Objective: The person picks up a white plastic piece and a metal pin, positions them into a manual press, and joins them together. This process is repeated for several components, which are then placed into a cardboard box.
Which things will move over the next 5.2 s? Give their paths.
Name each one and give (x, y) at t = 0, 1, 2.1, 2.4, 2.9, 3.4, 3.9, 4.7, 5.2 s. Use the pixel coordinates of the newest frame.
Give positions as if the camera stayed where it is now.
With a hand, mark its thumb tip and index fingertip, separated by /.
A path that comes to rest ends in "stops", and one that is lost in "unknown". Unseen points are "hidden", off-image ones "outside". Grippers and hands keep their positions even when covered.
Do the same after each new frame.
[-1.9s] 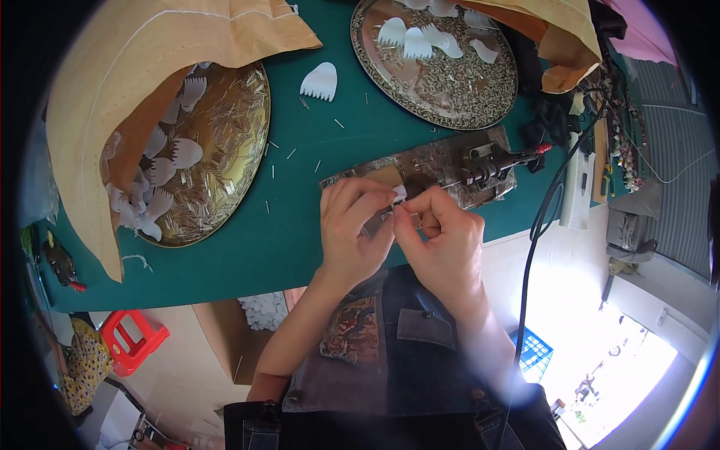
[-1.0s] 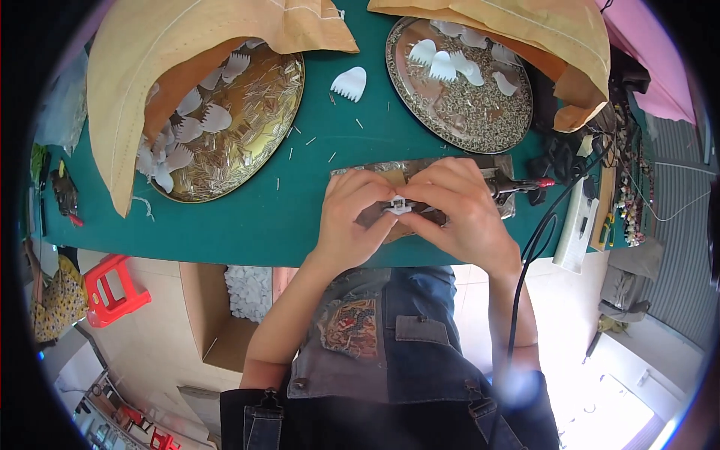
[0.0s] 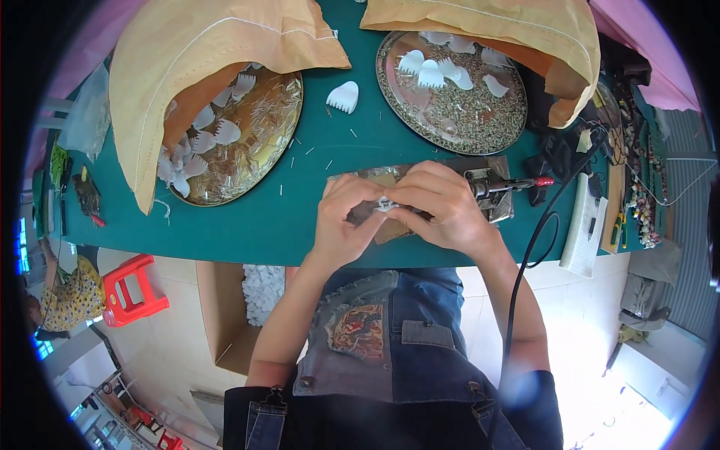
right hand: (393, 215)/(392, 198) (395, 219)/(385, 198) (396, 217)/(396, 208) (397, 220)/(397, 211) (398, 214)/(397, 206) (407, 220)/(399, 206) (408, 224)/(396, 203) (397, 216)/(395, 194) (397, 212)/(398, 202)

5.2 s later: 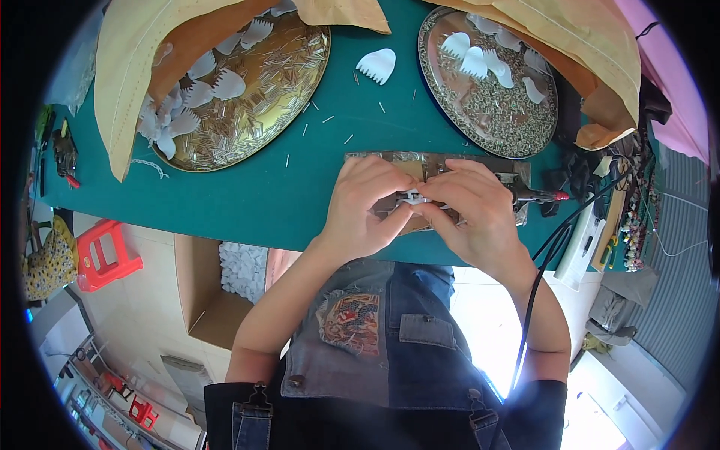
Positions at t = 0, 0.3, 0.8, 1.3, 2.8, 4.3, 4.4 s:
thin metal pin: (381, 108) (381, 108) hidden hidden (429, 198) hidden hidden
right hand: (420, 205)/(426, 195) (422, 206)/(429, 193) (379, 109)/(386, 101) (391, 116)/(398, 112) (437, 200)/(438, 196) (429, 205)/(429, 198) (429, 205)/(428, 198)

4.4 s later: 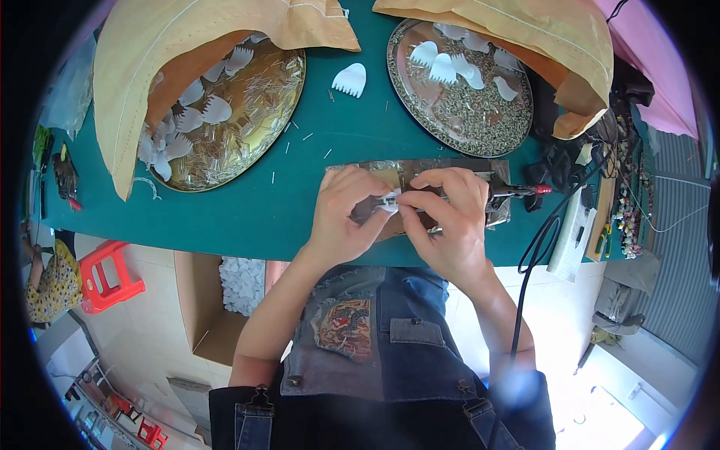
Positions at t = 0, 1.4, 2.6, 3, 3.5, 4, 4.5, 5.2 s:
right hand: (407, 209)/(405, 202) (395, 212)/(403, 206) (396, 208)/(403, 206) (395, 207)/(402, 205) (422, 206)/(424, 197) (423, 202)/(423, 192) (399, 212)/(403, 203) (398, 222)/(397, 201)

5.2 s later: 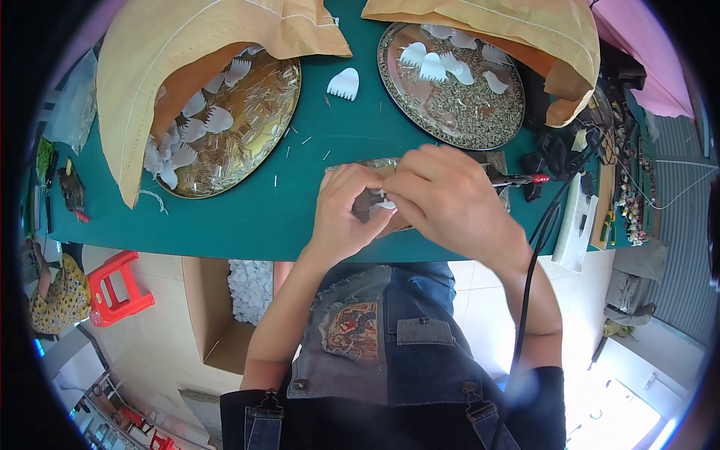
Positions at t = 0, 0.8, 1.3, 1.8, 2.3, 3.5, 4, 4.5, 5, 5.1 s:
white plastic hair claw half: (386, 206) (387, 219) (460, 157) (398, 226) (384, 213) (382, 206) (384, 206) (387, 205) stops
small metal spring: hidden hidden hidden hidden hidden hidden (463, 123) (387, 196) hidden hidden
left hand: (388, 207)/(380, 190) (363, 215)/(378, 188) (369, 209)/(376, 189) (371, 216)/(377, 189) (365, 221)/(379, 191) (374, 211)/(376, 189) (377, 211)/(379, 190) (384, 210)/(382, 189) stops
right hand: (397, 216)/(394, 195) (397, 233)/(394, 229) (466, 176)/(477, 161) (413, 230)/(409, 215) (404, 224)/(405, 213) (453, 131)/(458, 127) (462, 128)/(463, 124) (401, 196)/(396, 191) (399, 197)/(397, 199) (401, 200)/(399, 199)

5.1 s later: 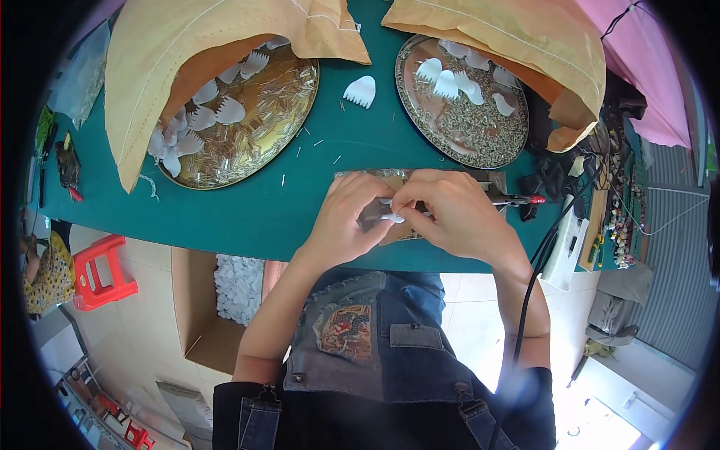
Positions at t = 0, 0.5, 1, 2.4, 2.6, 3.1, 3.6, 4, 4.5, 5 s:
small metal spring: hidden hidden (450, 194) (396, 206) stops
right hand: (407, 210)/(405, 209) (438, 185)/(437, 183) (451, 191)/(450, 184) (400, 212)/(407, 195) (404, 206)/(410, 194) (403, 210)/(407, 200) (403, 216)/(402, 207) (398, 217)/(401, 208) stops

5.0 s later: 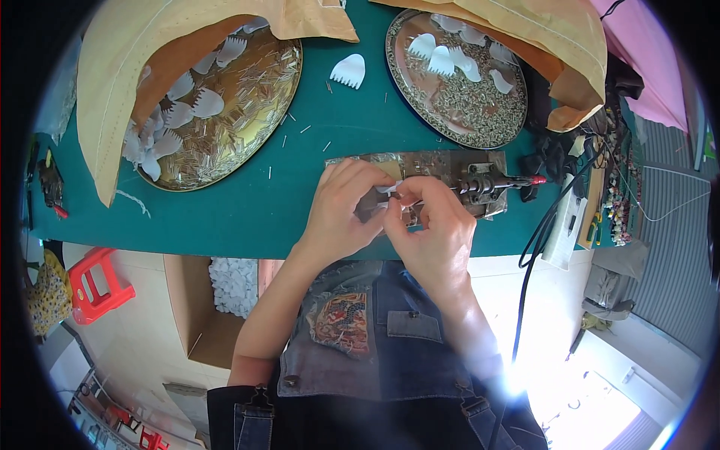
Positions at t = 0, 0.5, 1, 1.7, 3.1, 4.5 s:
white plastic hair claw half: (384, 205) hidden hidden hidden (389, 209) (478, 141)
left hand: (386, 209)/(386, 185) (387, 208)/(389, 187) (386, 212)/(388, 191) (379, 214)/(385, 192) (384, 215)/(393, 190) (355, 216)/(382, 183)
right hand: (394, 203)/(401, 194) (396, 199)/(403, 183) (394, 203)/(401, 185) (397, 204)/(402, 187) (408, 223)/(408, 210) (484, 154)/(488, 136)

